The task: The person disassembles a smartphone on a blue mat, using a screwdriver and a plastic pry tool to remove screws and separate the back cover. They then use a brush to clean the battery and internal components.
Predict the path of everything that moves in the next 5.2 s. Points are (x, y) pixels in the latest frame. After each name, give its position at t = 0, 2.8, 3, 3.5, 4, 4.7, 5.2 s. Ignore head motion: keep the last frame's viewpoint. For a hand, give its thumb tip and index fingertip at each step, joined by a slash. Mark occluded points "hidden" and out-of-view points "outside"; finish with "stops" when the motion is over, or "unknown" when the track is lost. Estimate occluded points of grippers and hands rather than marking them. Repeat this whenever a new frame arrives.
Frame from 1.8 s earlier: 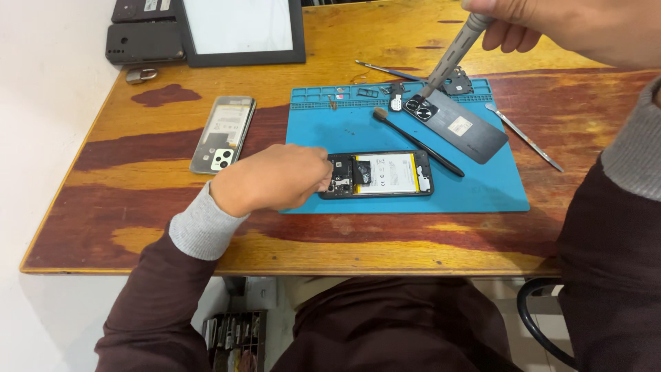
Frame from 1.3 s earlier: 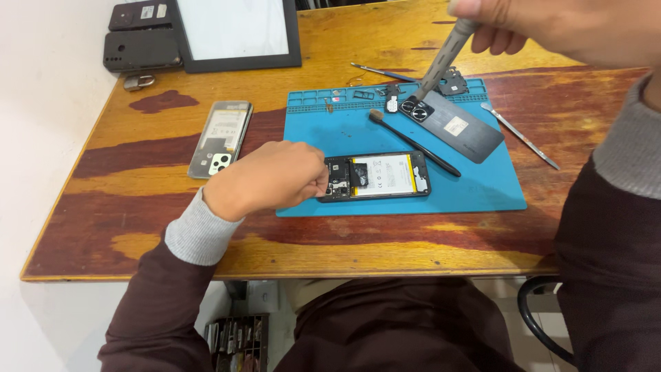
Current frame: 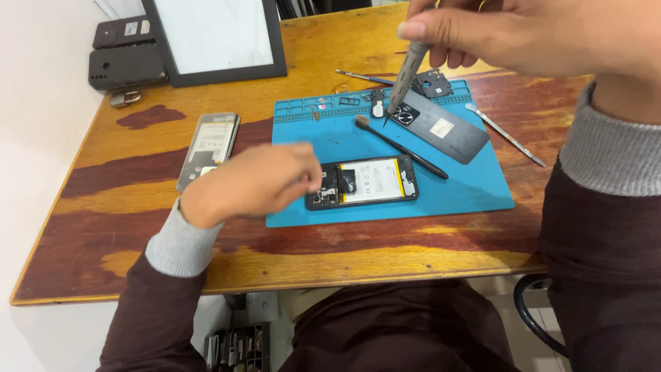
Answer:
opened black smartphone with exposed battery: (362, 182) (306, 138) (305, 141) (302, 142) (291, 135) (265, 137) (264, 145)
silver precision screwdriver: (407, 74) (402, 55) (382, 68) (342, 94) (323, 72) (303, 91) (302, 81)
left hand: (306, 187)/(308, 185) (307, 112)/(307, 136) (311, 112)/(310, 139) (307, 110)/(311, 132) (289, 88)/(309, 113) (243, 67)/(258, 113) (256, 67)/(261, 123)
right hand: (412, 28)/(414, 37) (356, 11)/(369, 42) (329, 63)/(354, 70) (321, 116)/(361, 113) (293, 73)/(321, 102) (275, 101)/(270, 95) (286, 87)/(292, 89)

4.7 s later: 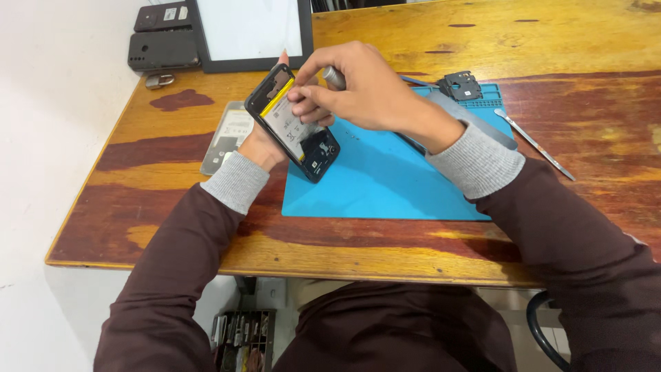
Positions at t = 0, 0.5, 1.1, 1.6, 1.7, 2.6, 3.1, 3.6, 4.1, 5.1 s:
opened black smartphone with exposed battery: (292, 124) (291, 132) (286, 124) (288, 127) (289, 126) (290, 124) (290, 126) (293, 126) (328, 122) (303, 110)
silver precision screwdriver: (334, 79) (334, 68) (347, 57) (315, 82) (314, 83) (317, 92) (317, 94) (311, 97) (379, 52) (374, 68)
left hand: (276, 52)/(287, 99) (289, 53)/(290, 109) (267, 50)/(282, 99) (272, 50)/(284, 101) (274, 51)/(286, 101) (270, 52)/(283, 104) (270, 52)/(285, 102) (277, 55)/(292, 103) (352, 75)/(334, 101) (304, 33)/(303, 81)
right hand: (306, 87)/(301, 81) (317, 73)/(323, 77) (361, 48)/(355, 42) (328, 75)/(318, 78) (329, 76)/(319, 79) (306, 103)/(320, 78) (316, 117)/(329, 67) (306, 108)/(329, 87) (364, 80)/(405, 91) (364, 68)/(386, 79)

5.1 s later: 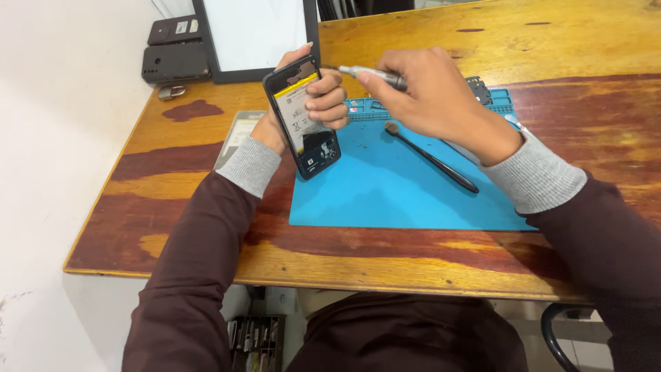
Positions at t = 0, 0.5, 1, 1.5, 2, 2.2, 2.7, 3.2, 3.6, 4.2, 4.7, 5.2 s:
opened black smartphone with exposed battery: (303, 118) (306, 119) (309, 119) (334, 139) (347, 140) (341, 136) (283, 120) (281, 126) (281, 131) (287, 133) stops
silver precision screwdriver: (372, 75) (372, 76) (372, 73) (402, 49) (395, 65) (397, 62) (459, 97) (538, 99) (548, 95) (549, 101) stops
blue-handled pry tool: hidden hidden hidden (391, 80) (391, 80) (391, 80) (391, 80) (391, 80) (391, 80) (377, 76) (305, 162) (310, 150)
left hand: (302, 41)/(302, 89) (308, 44)/(306, 92) (310, 44)/(311, 93) (355, 92)/(344, 116) (367, 95)/(365, 105) (359, 87)/(363, 92) (279, 46)/(285, 87) (239, 41)/(273, 96) (243, 47)/(273, 101) (266, 48)/(285, 101) stops
right hand: (362, 76)/(385, 86) (361, 77)/(387, 88) (365, 81)/(384, 72) (394, 60)/(424, 74) (387, 73)/(417, 82) (388, 70)/(422, 81) (467, 99)/(490, 110) (551, 108)/(570, 101) (547, 104)/(569, 92) (434, 79)/(430, 74) (381, 160)/(375, 151) (380, 144)/(371, 138)

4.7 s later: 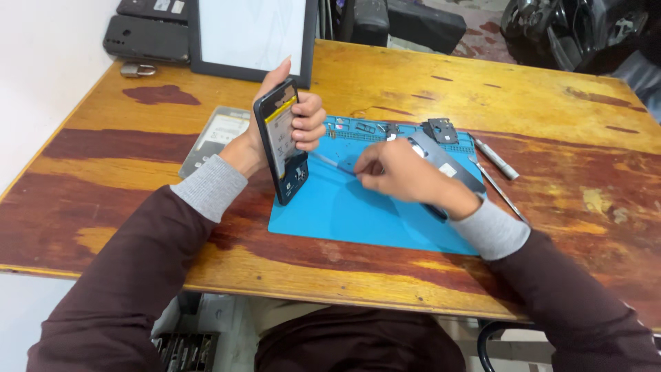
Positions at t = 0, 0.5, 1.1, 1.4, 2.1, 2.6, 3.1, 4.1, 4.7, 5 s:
opened black smartphone with exposed battery: (281, 142) (282, 141) (284, 141) (285, 142) (289, 153) (289, 152) (290, 150) (319, 144) (380, 123) (368, 183)
blue-handled pry tool: (346, 168) (336, 160) (366, 137) (385, 162) (394, 163) (395, 164) (398, 163) (432, 174) stops
black cleaning brush: (434, 211) (434, 211) (434, 211) (414, 173) (428, 183) (446, 177) stops
left hand: (281, 54)/(286, 110) (281, 55)/(287, 110) (281, 53)/(288, 110) (285, 56)/(292, 112) (281, 83)/(294, 115) (280, 83)/(309, 120) (277, 79)/(306, 121) (280, 75)/(307, 119) (313, 91)/(363, 118) (356, 123)/(403, 191)
right hand: (363, 180)/(358, 171) (362, 166)/(355, 159) (382, 144)/(377, 138) (405, 169)/(401, 162) (399, 178)/(405, 161) (388, 177)/(401, 162) (390, 176)/(405, 163) (351, 209)/(359, 175) (440, 102)/(433, 125) (414, 133)/(392, 144)

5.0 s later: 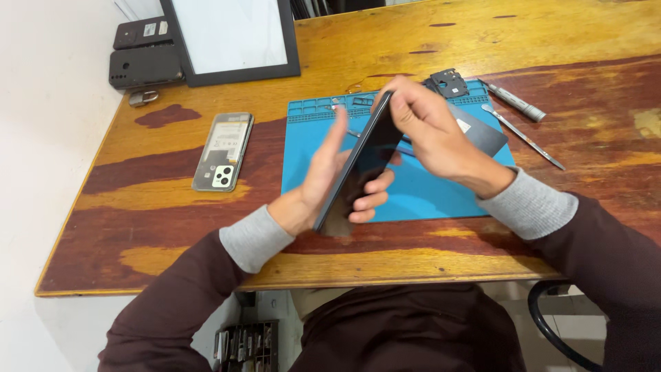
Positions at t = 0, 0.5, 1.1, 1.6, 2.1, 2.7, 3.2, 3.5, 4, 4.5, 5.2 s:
opened black smartphone with exposed battery: (359, 163) (354, 164) (353, 164) (355, 165) (333, 144) (309, 135) (299, 130) (294, 128) (300, 141) stops
blue-handled pry tool: (405, 151) (405, 151) (405, 151) (405, 151) (405, 151) (361, 122) (345, 149) (365, 125) (356, 148) (351, 160) (360, 150)
left hand: (334, 103)/(400, 164) (353, 115)/(370, 151) (350, 117)/(367, 153) (352, 121)/(374, 142) (306, 101)/(344, 130) (281, 91)/(314, 117) (264, 86)/(303, 113) (264, 86)/(298, 115) (275, 90)/(302, 120) stops
right hand: (395, 100)/(380, 116) (377, 120)/(359, 88) (374, 131)/(357, 97) (371, 132)/(359, 96) (378, 109)/(376, 95) (380, 129)/(381, 123) (357, 155)/(356, 141) (361, 170)/(349, 130) (380, 155)/(361, 139) (357, 169)/(364, 157) (489, 109)/(499, 104)

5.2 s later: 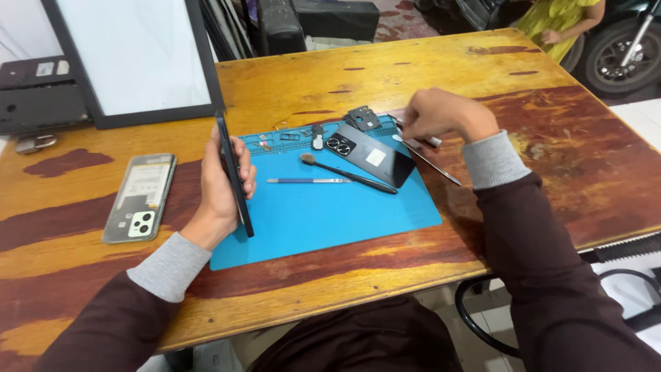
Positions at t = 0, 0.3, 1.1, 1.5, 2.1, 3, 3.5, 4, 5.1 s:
opened black smartphone with exposed battery: (234, 174) (235, 172) (249, 176) (267, 179) (270, 179) (262, 173) (248, 165) (263, 156) (279, 137)
flat metal spudger: (428, 160) (428, 157) (273, 141) (249, 172) (255, 172) (242, 174) (242, 205) (264, 203) (300, 185)
left hand: (209, 128)/(238, 154) (211, 126)/(239, 153) (223, 128)/(250, 156) (240, 143)/(272, 144) (246, 143)/(277, 149) (236, 134)/(271, 151) (218, 131)/(248, 165) (247, 129)/(275, 140) (273, 172)/(288, 123)
right hand: (403, 137)/(410, 132) (412, 151)/(423, 146) (312, 146)/(309, 152) (294, 169)/(282, 160) (296, 168)/(286, 162) (280, 249)/(271, 149) (268, 237)/(268, 191) (274, 229)/(308, 214) (307, 212)/(346, 192)

